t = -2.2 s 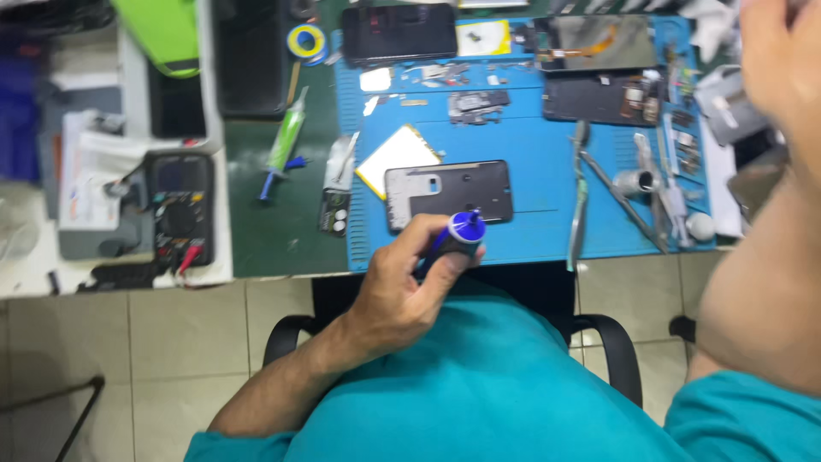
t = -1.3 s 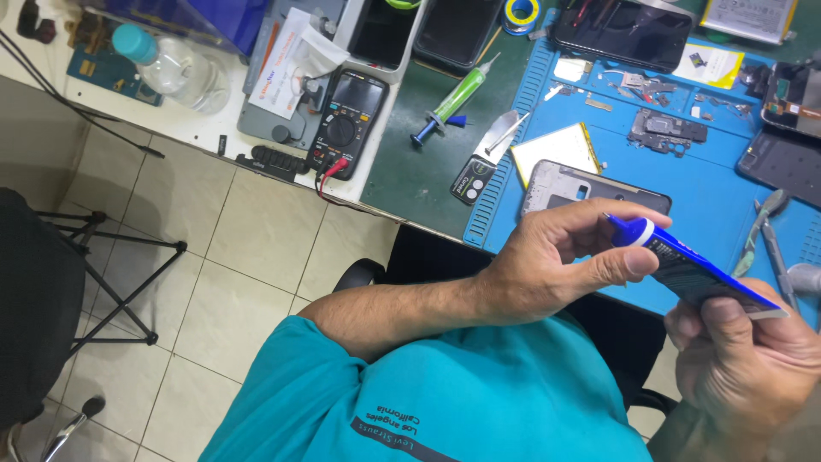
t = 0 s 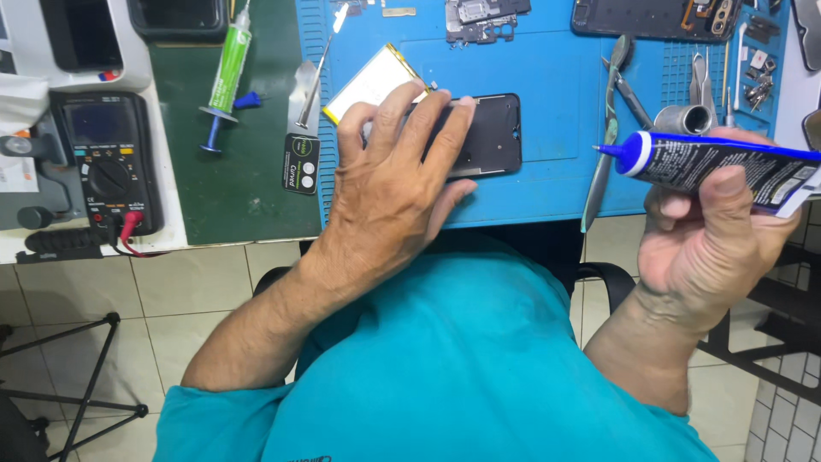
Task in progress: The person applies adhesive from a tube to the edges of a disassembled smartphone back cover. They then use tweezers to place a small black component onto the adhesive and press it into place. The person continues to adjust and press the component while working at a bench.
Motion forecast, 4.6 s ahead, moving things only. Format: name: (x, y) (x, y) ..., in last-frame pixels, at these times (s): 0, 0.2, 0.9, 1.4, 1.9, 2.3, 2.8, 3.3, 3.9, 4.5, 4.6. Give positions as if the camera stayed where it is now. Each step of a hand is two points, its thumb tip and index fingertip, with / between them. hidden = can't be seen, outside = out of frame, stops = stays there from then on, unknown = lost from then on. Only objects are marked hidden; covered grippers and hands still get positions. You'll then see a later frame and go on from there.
blue and black adhesive tube: (725, 167) (711, 151) (656, 141) (646, 148) (632, 156) stops
left hand: (473, 183)/(464, 102) (470, 183)/(466, 87) (481, 164)/(461, 99) (479, 157)/(479, 106) (479, 160)/(476, 126) stops
right hand: (725, 164)/(765, 124) (728, 151)/(711, 137) (625, 131)/(649, 116) (610, 142)/(604, 178) (598, 149)/(598, 184) (596, 149)/(597, 174) (596, 148)/(595, 177) (594, 148)/(595, 172) (593, 149)/(593, 177) (594, 148)/(598, 164) (594, 148)/(596, 166)

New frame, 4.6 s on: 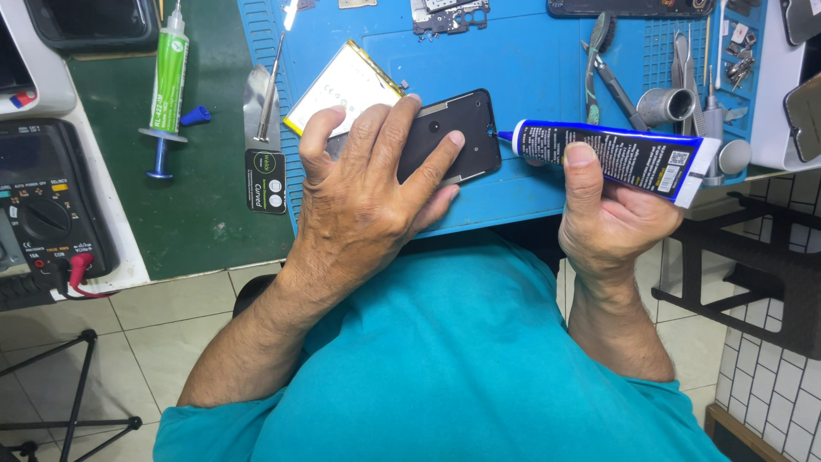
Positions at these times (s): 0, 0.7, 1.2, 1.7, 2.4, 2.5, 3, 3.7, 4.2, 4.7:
blue and black adhesive tube: (611, 154) (612, 154) (612, 154) (612, 154) (613, 155) (613, 155) (614, 154) (629, 141) (632, 139) (651, 95)
right hand: (577, 146)/(580, 163) (577, 145)/(577, 173) (578, 146)/(581, 157) (577, 147)/(582, 158) (580, 146)/(586, 158) (580, 145)/(586, 158) (580, 145)/(587, 155) (593, 131)/(592, 185) (597, 127)/(594, 152) (645, 95)/(631, 75)

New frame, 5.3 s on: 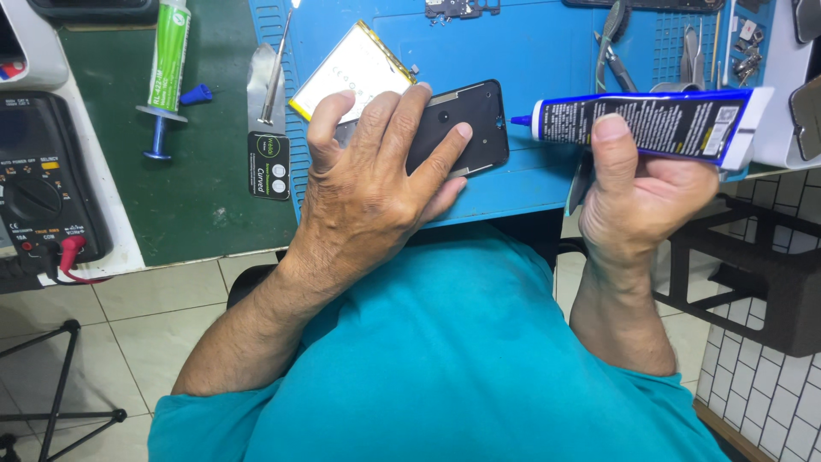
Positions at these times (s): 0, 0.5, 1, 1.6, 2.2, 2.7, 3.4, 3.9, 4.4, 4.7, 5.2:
blue and black adhesive tube: (644, 123) (630, 133) (624, 134) (625, 135) (630, 135) (632, 129) (623, 137) (620, 144) (612, 148) (612, 148) (618, 146)
right hand: (610, 116)/(613, 157) (592, 124)/(590, 165) (589, 124)/(588, 155) (590, 124)/(588, 150) (594, 124)/(591, 157) (596, 119)/(594, 168) (588, 126)/(595, 136) (586, 132)/(606, 131) (580, 136)/(597, 142) stops

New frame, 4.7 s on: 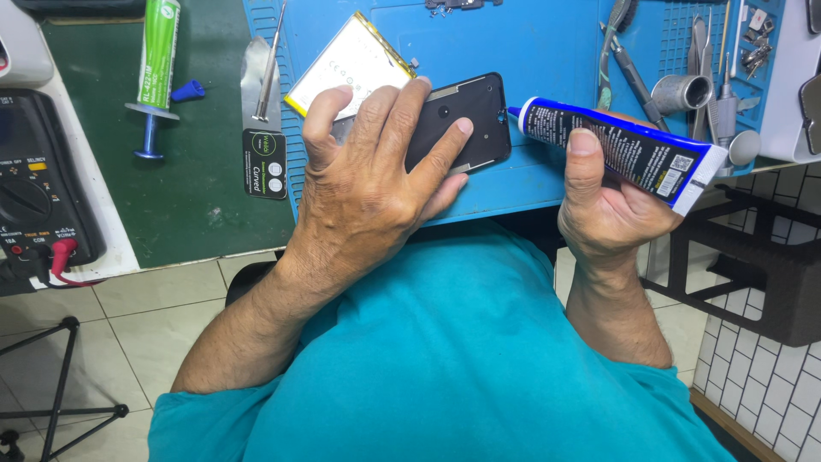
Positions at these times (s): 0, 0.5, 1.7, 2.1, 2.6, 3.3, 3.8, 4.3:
blue and black adhesive tube: (616, 144) (622, 142) (635, 146) (628, 150) stops
right hand: (583, 134)/(601, 136) (588, 132)/(605, 134) (597, 131)/(609, 136) (591, 137)/(602, 143) (590, 138)/(606, 140) (590, 141)/(605, 146) (591, 139)/(606, 141) (590, 139)/(685, 134)

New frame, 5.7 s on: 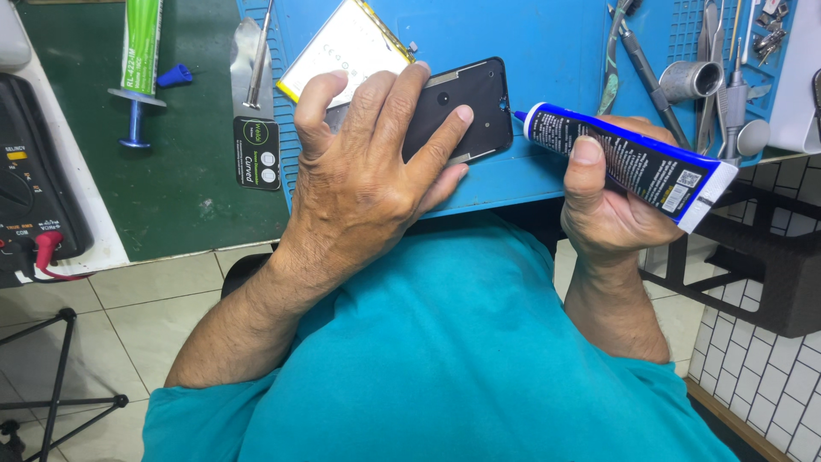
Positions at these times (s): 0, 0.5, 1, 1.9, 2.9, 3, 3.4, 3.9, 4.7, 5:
blue and black adhesive tube: (622, 159) (683, 131) (702, 83) (714, 61) (613, 57) (606, 56) (597, 51) (594, 58) (600, 65) (636, 80)
black and silver phone frame: (426, 121) (426, 120) (451, 144) (455, 154) stops
small blue tube cap with pin: (174, 77) (174, 77) (174, 77) hidden (530, 113) (524, 103) (506, 98) (511, 102) (511, 115) (508, 134)
left hand: (470, 152)/(458, 109) (472, 149)/(457, 107) (507, 195)/(467, 133) (114, 96)/(158, 86) (539, 147)/(527, 132) (530, 141)/(514, 132) (512, 112)/(501, 125) (521, 109)/(497, 133) (516, 122)/(487, 151) (519, 146)/(475, 167)
right hand: (585, 138)/(615, 138) (651, 119)/(652, 116) (717, 96)/(687, 57) (721, 105)/(688, 73) (646, 87)/(609, 74) (638, 88)/(599, 72) (621, 85)/(586, 66) (621, 88)/(587, 68) (623, 95)/(588, 75) (645, 111)/(602, 99)

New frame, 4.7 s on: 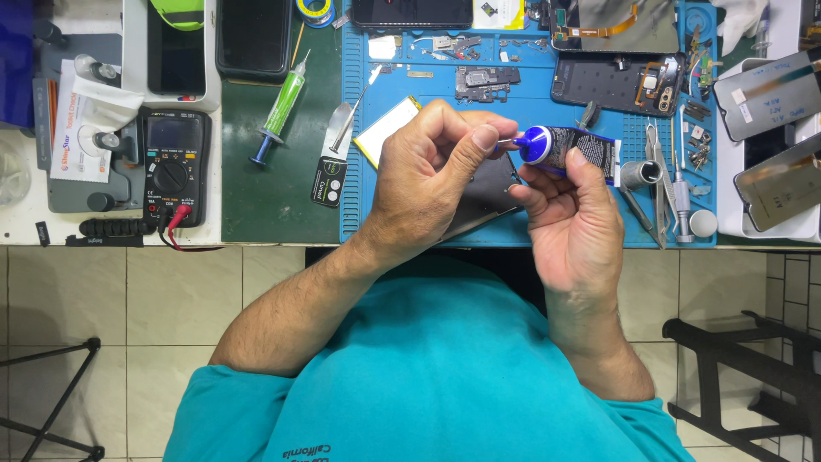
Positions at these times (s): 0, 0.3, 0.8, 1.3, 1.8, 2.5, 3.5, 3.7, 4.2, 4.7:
blue and black adhesive tube: (570, 150) (590, 156) (594, 182) (564, 264) (317, 99) (306, 117) stops
small blue tube cap with pin: (495, 145) (492, 154) (489, 186) (463, 262) (289, 175) (278, 172) stops
left hand: (489, 130)/(477, 152) (490, 140)/(469, 158) (479, 183)/(476, 199) (458, 266)/(457, 262) (293, 186)/(297, 202) (274, 161)/(262, 173) (390, 189)/(365, 213) (410, 211)/(382, 208) (440, 238)/(410, 185) (444, 237)/(413, 175)
right hand: (573, 155)/(553, 146) (582, 159)/(558, 154) (563, 187)/(562, 168) (536, 273)/(531, 251) (600, 206)/(600, 190) (582, 169)/(587, 155) (574, 150)/(571, 144) (578, 145)/(576, 139) (630, 130)/(629, 121) (646, 132)/(643, 121)

